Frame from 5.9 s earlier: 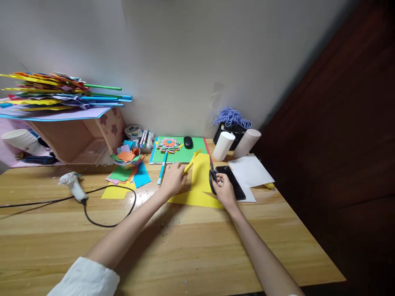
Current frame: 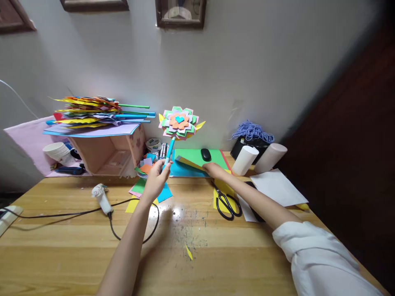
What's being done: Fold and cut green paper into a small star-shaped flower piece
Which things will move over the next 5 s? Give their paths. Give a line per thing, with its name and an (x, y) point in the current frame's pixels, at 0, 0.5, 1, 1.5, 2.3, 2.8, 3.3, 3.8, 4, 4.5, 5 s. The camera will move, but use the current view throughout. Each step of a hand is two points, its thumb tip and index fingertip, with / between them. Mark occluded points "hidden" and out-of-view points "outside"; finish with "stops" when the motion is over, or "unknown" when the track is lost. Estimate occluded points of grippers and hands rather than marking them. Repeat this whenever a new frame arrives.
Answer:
paper flower with blue stem: (179, 126) (156, 119) (162, 122) (162, 123) (166, 124) (188, 151) (193, 156) stops
green paper sheet: hidden (199, 157) (200, 157) (198, 157) (209, 130) (310, 135) (201, 232) (207, 221) (205, 213) (205, 213) (213, 222)
stack of colored paper: hidden (193, 163) (193, 164) (192, 165) (205, 164) stops
left hand: (181, 167)/(182, 166) (161, 161)/(163, 160) (165, 163)/(167, 162) (165, 163)/(167, 163) (171, 163)/(172, 164) (195, 174)/(195, 177) unknown

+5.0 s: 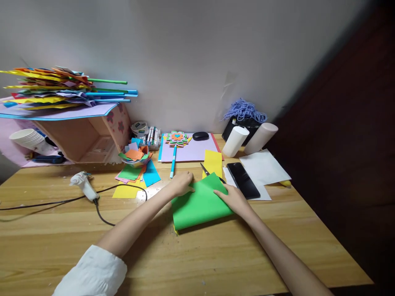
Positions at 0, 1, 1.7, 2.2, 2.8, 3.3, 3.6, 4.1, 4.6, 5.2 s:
green paper sheet: (201, 202) (202, 193) (203, 195) (204, 195) (204, 194) (204, 195) (203, 196) (204, 201) (201, 193) (198, 188)
left hand: (202, 193)/(203, 185) (201, 188)/(202, 187) (201, 187)/(204, 191) (200, 187)/(202, 194) (199, 186)/(199, 196) (199, 186)/(199, 196) (196, 186)/(197, 193) (198, 187)/(198, 194) (194, 182)/(195, 187) (192, 181)/(192, 190)
right hand: (224, 192)/(226, 192) (222, 188)/(220, 180) (222, 187)/(221, 181) (222, 188)/(222, 181) (222, 188)/(222, 184) (223, 188)/(222, 184) (227, 186)/(225, 181) (234, 183)/(234, 185) (245, 184)/(257, 176) (229, 182)/(224, 181)

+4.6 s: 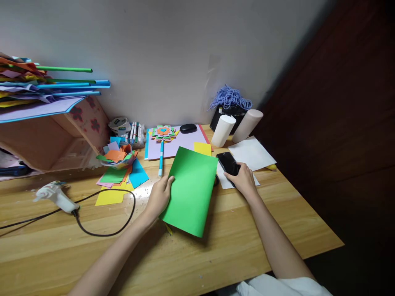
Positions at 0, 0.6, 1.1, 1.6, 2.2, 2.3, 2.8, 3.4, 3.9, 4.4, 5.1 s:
green paper sheet: (190, 190) (187, 185) (186, 184) (183, 180) (178, 177) (178, 177) (181, 180) (188, 187) (187, 185) (186, 184) (195, 170)
left hand: (182, 179)/(184, 185) (180, 179)/(181, 188) (180, 179)/(181, 188) (177, 177)/(174, 188) (172, 176)/(172, 185) (171, 176)/(171, 185) (175, 178)/(175, 187) (181, 181)/(183, 188) (180, 180)/(180, 189) (182, 179)/(181, 186) (206, 200)/(204, 201)
right hand: (235, 175)/(246, 165) (218, 175)/(213, 174) (209, 186)/(207, 189) (207, 188)/(207, 194) (203, 194)/(204, 201) (203, 194)/(205, 203) (221, 181)/(221, 186) (251, 175)/(254, 175) (251, 163)/(245, 168) (204, 198)/(199, 191) (207, 186)/(211, 199)

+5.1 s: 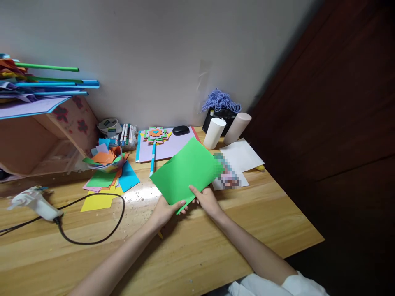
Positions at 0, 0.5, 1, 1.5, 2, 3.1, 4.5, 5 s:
green paper sheet: (186, 173) (185, 169) (184, 169) (177, 167) (177, 167) (175, 167) (173, 167) (171, 169)
left hand: (197, 202)/(195, 204) (192, 198)/(189, 203) (191, 198)/(187, 201) (187, 195)/(184, 201) stops
right hand: (198, 188)/(201, 202) (206, 183)/(207, 189) (212, 180)/(212, 189) (237, 177)/(245, 177) (238, 174)/(247, 179) (241, 186)/(245, 179) (241, 167)/(235, 163) (239, 168)/(231, 164)

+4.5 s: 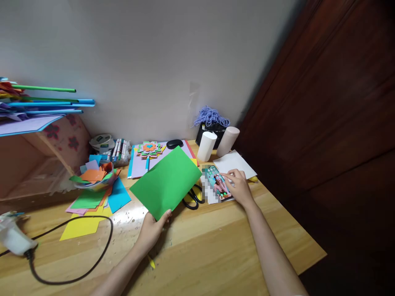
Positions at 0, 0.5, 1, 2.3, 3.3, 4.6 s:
green paper sheet: (167, 183) (165, 184) (163, 185) (159, 180) (159, 181) (159, 177)
right hand: (235, 180)/(229, 176) (233, 182)/(226, 177) (238, 182)/(232, 179) (245, 191)/(243, 193) (224, 181)/(218, 173) (237, 185)/(233, 184)

